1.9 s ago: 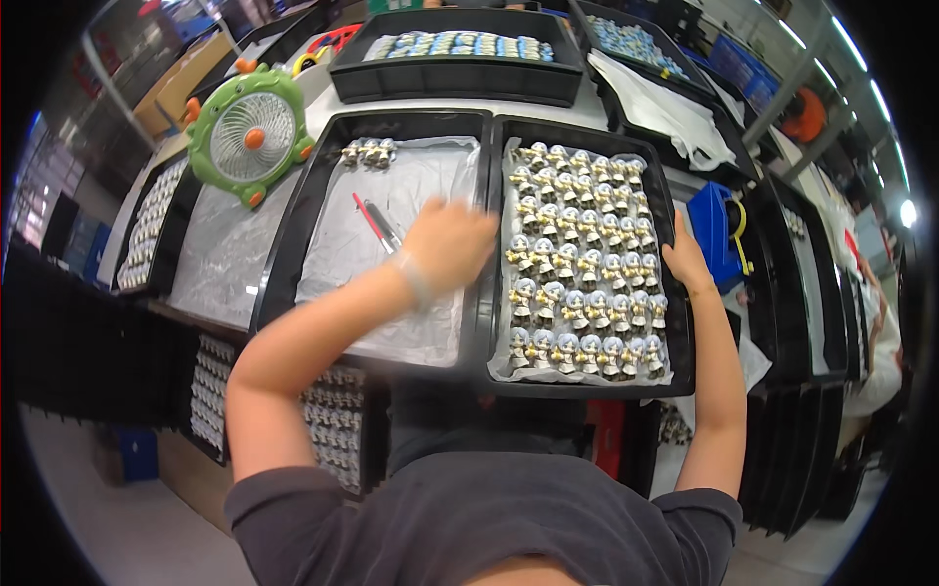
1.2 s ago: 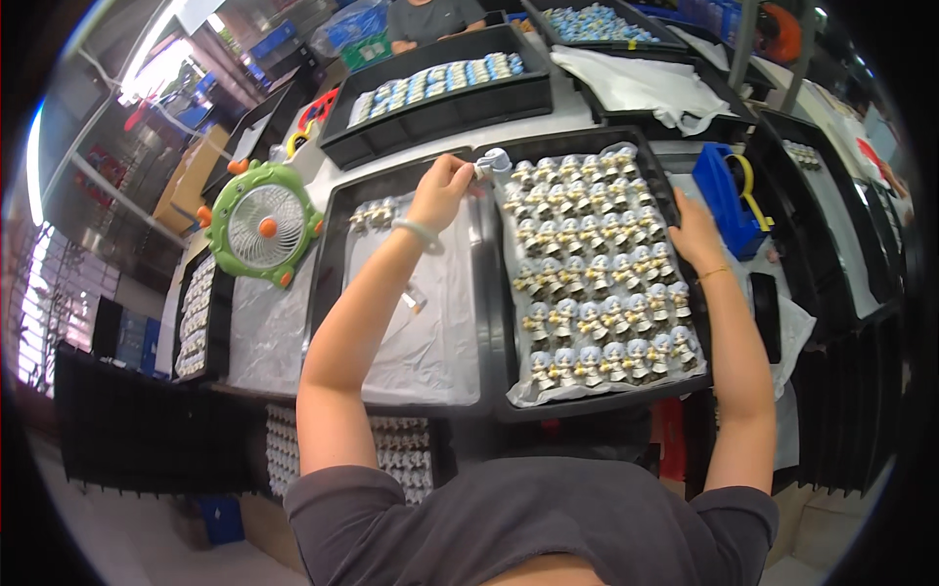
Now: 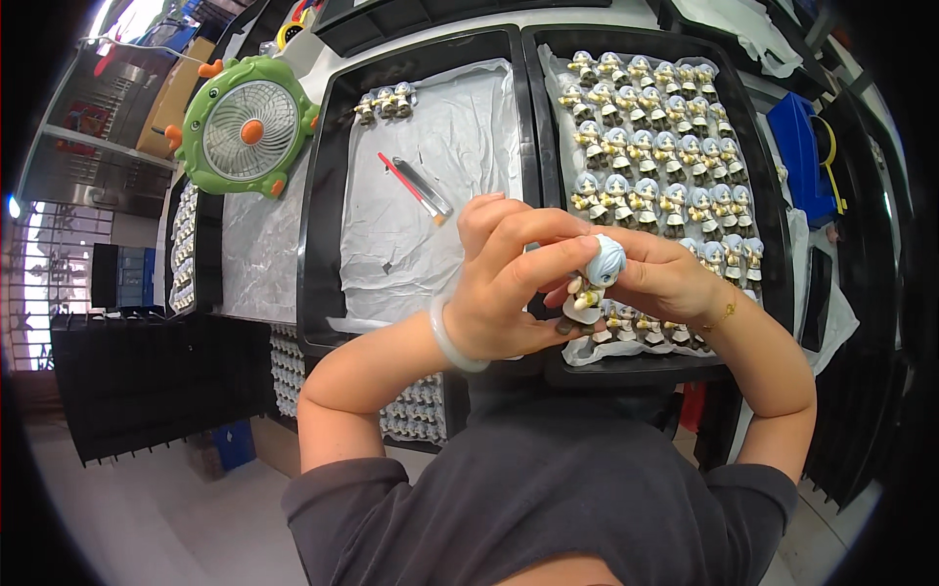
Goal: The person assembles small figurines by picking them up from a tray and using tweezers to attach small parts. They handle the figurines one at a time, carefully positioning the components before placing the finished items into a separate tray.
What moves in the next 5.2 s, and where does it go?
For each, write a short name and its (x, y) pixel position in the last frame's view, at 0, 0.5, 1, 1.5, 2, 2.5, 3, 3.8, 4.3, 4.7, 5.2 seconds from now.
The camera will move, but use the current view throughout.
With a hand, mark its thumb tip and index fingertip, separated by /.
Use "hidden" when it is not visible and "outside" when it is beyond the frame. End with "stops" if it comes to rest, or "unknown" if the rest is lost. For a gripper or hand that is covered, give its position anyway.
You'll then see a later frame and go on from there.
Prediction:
blue-haired figurine: (593, 281) (591, 283) (576, 247) (449, 78) (427, 90) stops
blue-haired figurine: (582, 67) (582, 67) (582, 67) (582, 67) (582, 67) (582, 67) (582, 67) (582, 67) (582, 66) (590, 51) (567, 247)
left hand: (590, 316)/(596, 249) (587, 315)/(590, 239) (582, 301)/(585, 202) (443, 125)/(434, 59) (423, 119)/(413, 81) (418, 114)/(407, 90) (402, 110)/(375, 80) (412, 118)/(411, 89) (564, 63)/(572, 50) (576, 45)/(583, 28) (532, 328)/(550, 148)
right hand: (613, 257)/(550, 249) (593, 261)/(551, 276) (607, 232)/(588, 264) (570, 323)/(549, 281) (555, 355)/(521, 309) (555, 357)/(521, 309) (553, 355)/(519, 309) (552, 356)/(518, 308) (548, 354)/(516, 309) (547, 354)/(512, 305) (562, 356)/(521, 310)

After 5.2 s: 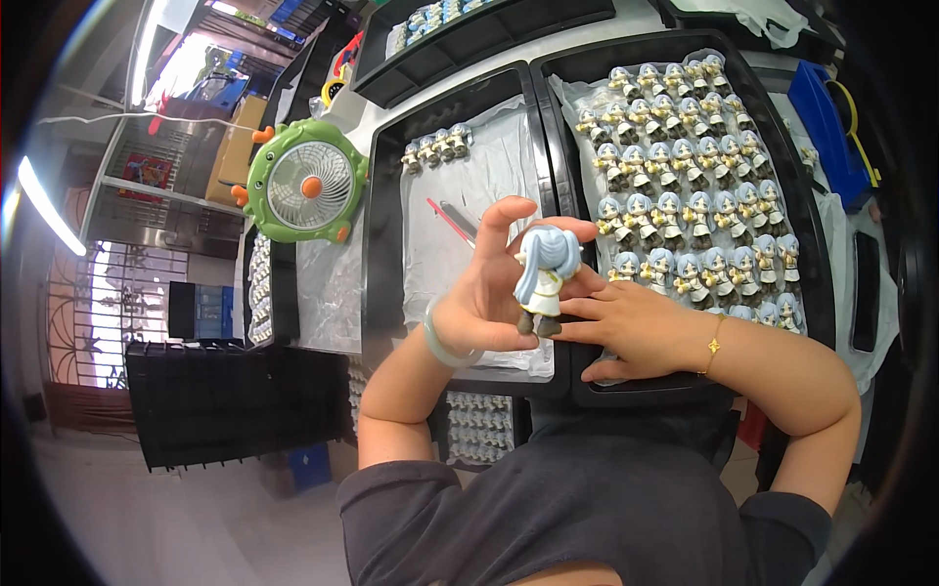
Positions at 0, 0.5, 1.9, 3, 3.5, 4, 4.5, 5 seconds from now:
blue-haired figurine: (543, 278) (559, 286) (482, 130) stops
blue-haired figurine: (622, 84) (622, 84) (622, 84) (622, 81) (562, 239) (556, 284) (575, 280) (488, 169)
left hand: (533, 350)/(530, 191) (563, 324)/(560, 238) (486, 151)/(472, 116) (617, 71)/(612, 65) (546, 303)/(553, 165) (554, 338)/(562, 231) (576, 314)/(570, 239) (511, 199)/(472, 140)

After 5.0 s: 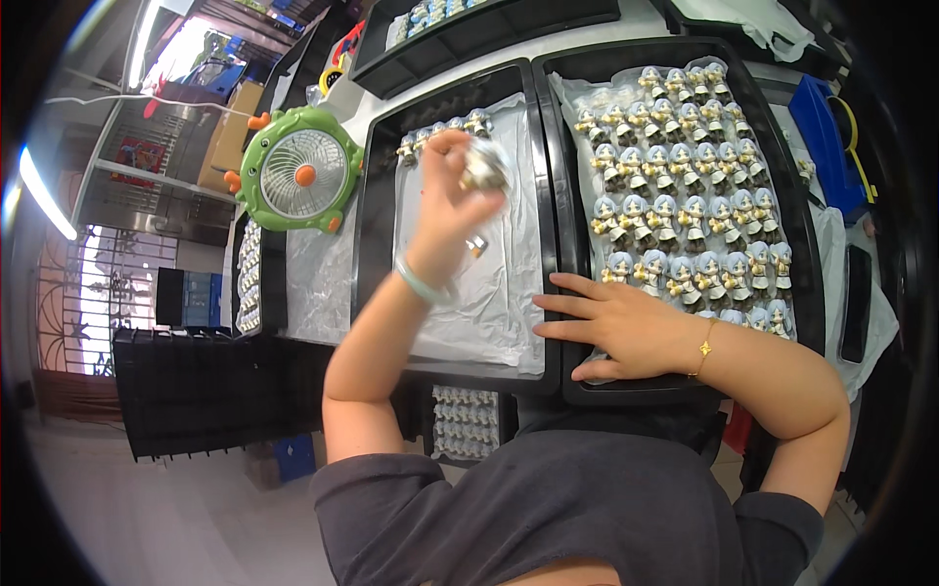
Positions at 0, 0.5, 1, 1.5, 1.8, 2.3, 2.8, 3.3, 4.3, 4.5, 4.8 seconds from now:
blue-haired figurine: (483, 166) (491, 121) hidden hidden hidden (494, 121) stops
blue-haired figurine: (651, 82) (651, 82) (651, 82) (628, 78) (582, 124) (536, 237) (564, 259) (571, 255) (513, 114) stops
left hand: (505, 197)/(467, 136) (498, 143)/(485, 104) (583, 70)/(590, 53) (622, 64)/(622, 55) (573, 127)/(573, 82) (542, 310)/(529, 175) (569, 298)/(566, 221) (577, 295)/(562, 214) (509, 75)/(507, 52) (633, 68)/(636, 66) (659, 75)/(647, 63)
right hand: (580, 372)/(546, 330) (575, 374)/(541, 331) (564, 377)/(533, 332) (551, 371)/(516, 326) (561, 373)/(525, 327) (581, 373)/(541, 328) (589, 370)/(546, 325) (588, 370)/(548, 327) (568, 373)/(535, 328) (567, 373)/(531, 326) (564, 370)/(526, 323)

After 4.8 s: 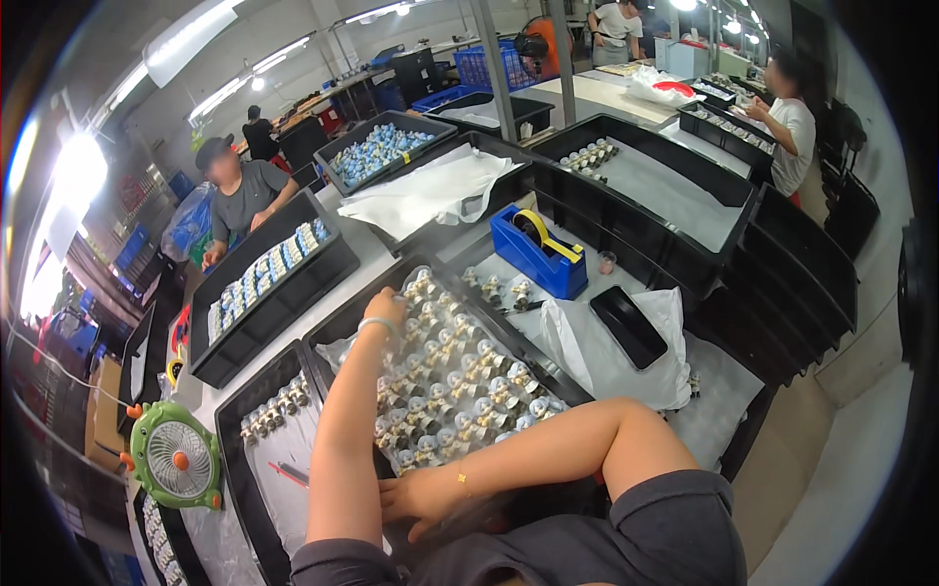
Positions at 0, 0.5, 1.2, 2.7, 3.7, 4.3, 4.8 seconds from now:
blue-haired figurine: (399, 302) (327, 416) (304, 492) (332, 487) (256, 453) stops
red-handled brush: (288, 475) (288, 475) (288, 475) (288, 475) (288, 475) (306, 487) (322, 533)
metal tweezers: (295, 473) (295, 473) (295, 473) (295, 473) (295, 473) (311, 482) (331, 520)
left hand: (397, 300)/(388, 295) (331, 443)/(330, 379) (342, 527)/(304, 452) (380, 497)/(341, 458) (263, 469)/(252, 439) (295, 488)/(299, 473) (314, 519)/(311, 502)
right hand: (416, 540)/(371, 523) (422, 537)/(378, 520) (427, 531)/(382, 518) (428, 532)/(389, 517) unknown

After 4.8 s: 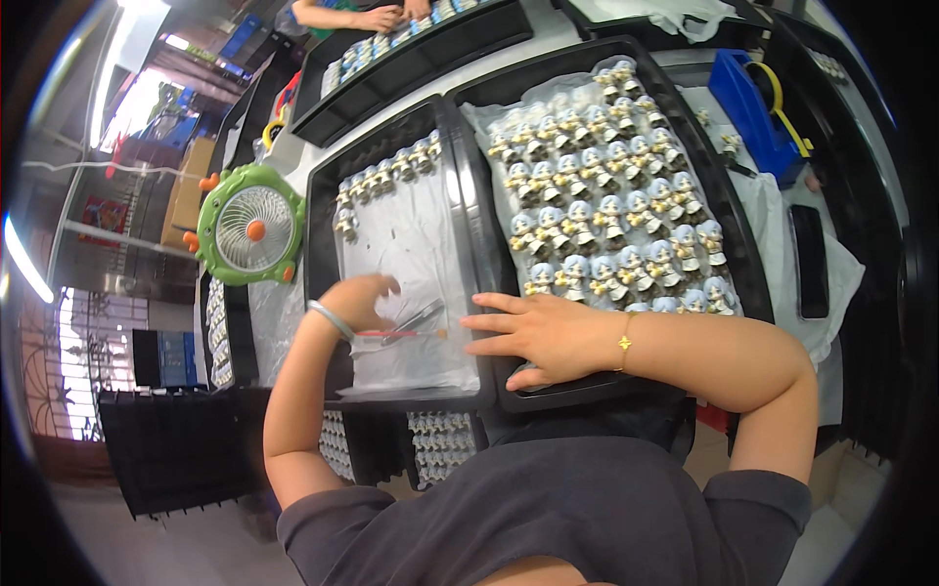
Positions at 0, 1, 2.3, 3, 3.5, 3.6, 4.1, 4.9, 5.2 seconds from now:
blue-haired figurine: (606, 84) (533, 114) (459, 296) (365, 212) stops
blue-haired figurine: (627, 76) (627, 76) (627, 76) (627, 76) (627, 76) (627, 76) (630, 79) (450, 277) (444, 294)
left hand: (395, 311)/(398, 289) (509, 118)/(523, 80) (486, 323)/(459, 255) (377, 227)/(359, 204) (365, 226)/(360, 200) (375, 194)/(370, 171) (622, 82)/(621, 67) (471, 325)/(446, 225) (461, 343)/(448, 251)

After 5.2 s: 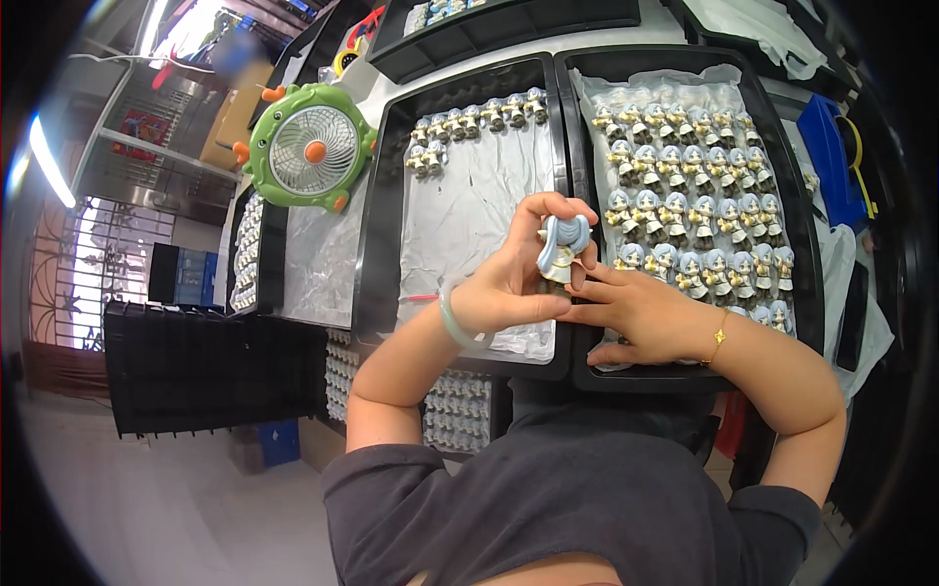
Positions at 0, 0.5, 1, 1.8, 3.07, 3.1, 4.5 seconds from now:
blue-haired figurine: (562, 251) (576, 262) (571, 251) (447, 152) hidden hidden (436, 160)
blue-haired figurine: (606, 122) (606, 122) (606, 122) (606, 122) (596, 99) (592, 97) (550, 249)
left hand: (556, 308)/(570, 206) (574, 308)/(585, 221) (586, 287)/(574, 207) (457, 173)/(440, 137) (590, 115)/(580, 105) (587, 115)/(577, 104) (562, 305)/(559, 196)
right hand: (598, 359)/(562, 315) (601, 360)/(569, 320) (597, 358)/(562, 315) (582, 352)/(544, 309) (559, 339)/(519, 298) (555, 342)/(517, 297) (598, 355)/(558, 310)

